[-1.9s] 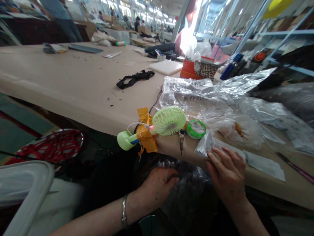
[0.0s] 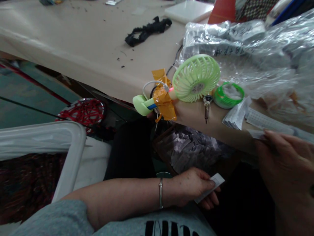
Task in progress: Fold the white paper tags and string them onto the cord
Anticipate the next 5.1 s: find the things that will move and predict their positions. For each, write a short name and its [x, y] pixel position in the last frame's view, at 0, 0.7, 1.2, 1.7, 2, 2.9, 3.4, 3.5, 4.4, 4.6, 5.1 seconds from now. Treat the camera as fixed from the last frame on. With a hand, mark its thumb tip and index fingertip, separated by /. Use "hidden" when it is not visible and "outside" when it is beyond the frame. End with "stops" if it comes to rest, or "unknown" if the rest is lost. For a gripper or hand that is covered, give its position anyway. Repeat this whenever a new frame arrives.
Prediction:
white paper tag: [211, 187] [201, 175] [183, 176] [186, 178] [187, 179] [188, 183] [188, 183] [188, 184] [185, 166] [189, 168] [191, 168]
white paper tag: [257, 134] [198, 188] hidden hidden hidden hidden hidden hidden [200, 157] [201, 158] [198, 159]
left hand: [217, 184]/[219, 193] [205, 171]/[209, 173] [189, 167]/[193, 169] [190, 172]/[192, 178] [190, 174]/[193, 179] [192, 177]/[195, 183] [193, 177]/[195, 184] [192, 177]/[195, 184] [183, 166]/[188, 175] [188, 168]/[194, 176] [191, 167]/[190, 177]
right hand: [254, 140]/[262, 134] [203, 182]/[197, 184] [195, 177]/[190, 168] unknown

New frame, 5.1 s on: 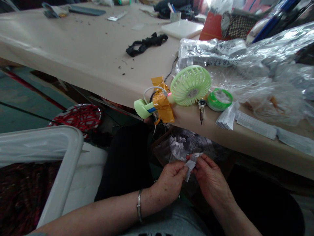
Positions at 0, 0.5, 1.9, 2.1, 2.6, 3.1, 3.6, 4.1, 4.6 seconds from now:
white paper tag: [189, 168] [187, 168] [178, 166] [181, 158] [188, 172] [180, 180] [195, 170] [191, 171] [192, 171]
white paper tag: [196, 159] [196, 159] [197, 169] [198, 171] [203, 182] [198, 178] [192, 175] hidden hidden
left hand: [189, 167]/[190, 177] [187, 168]/[192, 176] [184, 155]/[188, 164] [185, 157]/[185, 146] [190, 169]/[201, 168] [194, 163]/[193, 171] [190, 156]/[189, 166] [187, 156]/[187, 166] [188, 157]/[187, 166]
right hand: [198, 157]/[196, 157] [196, 156]/[192, 155] [194, 156]/[189, 157] [195, 158]/[189, 158] [200, 165]/[203, 147] [195, 164]/[195, 148] [208, 163]/[206, 161] [192, 174]/[191, 178] [193, 173]/[193, 181]

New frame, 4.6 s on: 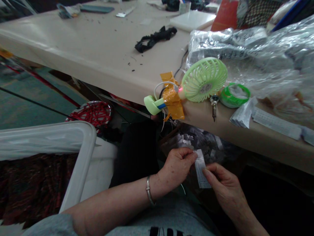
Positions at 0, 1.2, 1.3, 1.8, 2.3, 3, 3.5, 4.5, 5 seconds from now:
white paper tag: [202, 168] [201, 172] [200, 172] [198, 172] [197, 170] [193, 161] [194, 158] [199, 161] [198, 169]
left hand: [197, 154]/[197, 163] [201, 157]/[200, 166] [201, 157]/[201, 165] [199, 159]/[197, 170] [199, 156]/[197, 166] [192, 152]/[194, 158] [191, 152]/[194, 155] [203, 163]/[199, 145] [212, 162]/[208, 172]
right hand: [203, 171]/[203, 179] [205, 159]/[203, 154] [202, 157]/[200, 155] [201, 158]/[201, 164] [202, 155]/[199, 159] [189, 164]/[185, 158] [186, 164]/[182, 157] [202, 164]/[198, 164] [206, 161]/[206, 168]

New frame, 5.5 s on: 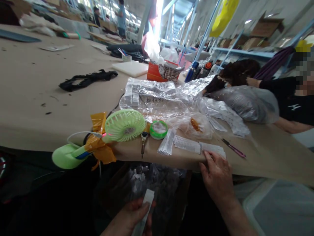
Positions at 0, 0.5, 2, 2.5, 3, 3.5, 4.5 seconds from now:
white paper tag: [145, 210] [149, 211] [148, 225] outside outside outside [135, 181]
white paper tag: [212, 151] [217, 157] hidden hidden hidden hidden hidden
left hand: [153, 200]/[153, 206] [158, 197]/[158, 205] [159, 204]/[164, 214] [158, 225]/outside [160, 230]/outside [155, 223]/outside [134, 170]/[136, 183]
right hand: [201, 162]/[204, 151] [212, 164]/[209, 161] [166, 194]/[158, 186] [161, 207]/[153, 200] [161, 227]/[152, 212] [156, 218]/[154, 213] [141, 170]/[142, 173]

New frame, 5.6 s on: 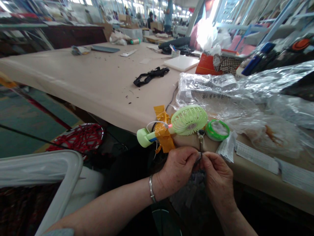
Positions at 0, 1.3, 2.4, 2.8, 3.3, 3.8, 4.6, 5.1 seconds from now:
white paper tag: [198, 164] [191, 204] hidden hidden hidden hidden hidden hidden
white paper tag: hidden hidden hidden hidden hidden [242, 147] [225, 179] [212, 194]
left hand: [198, 154]/[199, 166] [198, 190]/[197, 195] [185, 174]/[184, 175] [185, 176]/[185, 177] [194, 182]/[190, 186] [193, 181]/[191, 184] [222, 169]/[229, 178] [218, 181]/[223, 185]
right hand: [202, 157]/[201, 159] [198, 193]/[199, 197] [213, 183]/[214, 180] [215, 188]/[216, 191] [235, 156]/[235, 136] [242, 148]/[243, 149] [236, 202]/[227, 197] [245, 167]/[247, 156]

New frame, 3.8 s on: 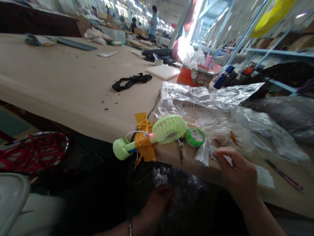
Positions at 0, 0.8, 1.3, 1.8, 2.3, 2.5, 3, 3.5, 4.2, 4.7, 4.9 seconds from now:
white paper tag: [214, 153] [203, 184] [192, 201] [194, 201] [196, 204] [191, 207] [190, 212] [190, 210] [188, 217] [191, 233] [190, 233]
white paper tag: hidden hidden [224, 155] [220, 176] [194, 220] hidden hidden hidden hidden hidden hidden
white paper tag: hidden hidden hidden hidden hidden hidden [251, 180] [186, 226] hidden hidden hidden
left hand: [175, 190]/[173, 194] [200, 175]/[206, 183] [197, 186]/[201, 190] [199, 185]/[206, 191] [210, 194]/[208, 199] [202, 190]/[203, 194] [198, 194]/[201, 199] [200, 197]/[200, 199] [201, 198]/[204, 211] [209, 216]/outside [207, 217]/outside
right hand: [215, 153]/[215, 154] [212, 205]/[204, 202] [218, 170]/[219, 159] [222, 184]/[218, 183] [199, 213]/[193, 218] [214, 207]/[210, 198] [254, 187]/[249, 178] [192, 219]/[184, 221] [206, 215]/[207, 197] [205, 223]/[195, 208] [202, 221]/[194, 207]

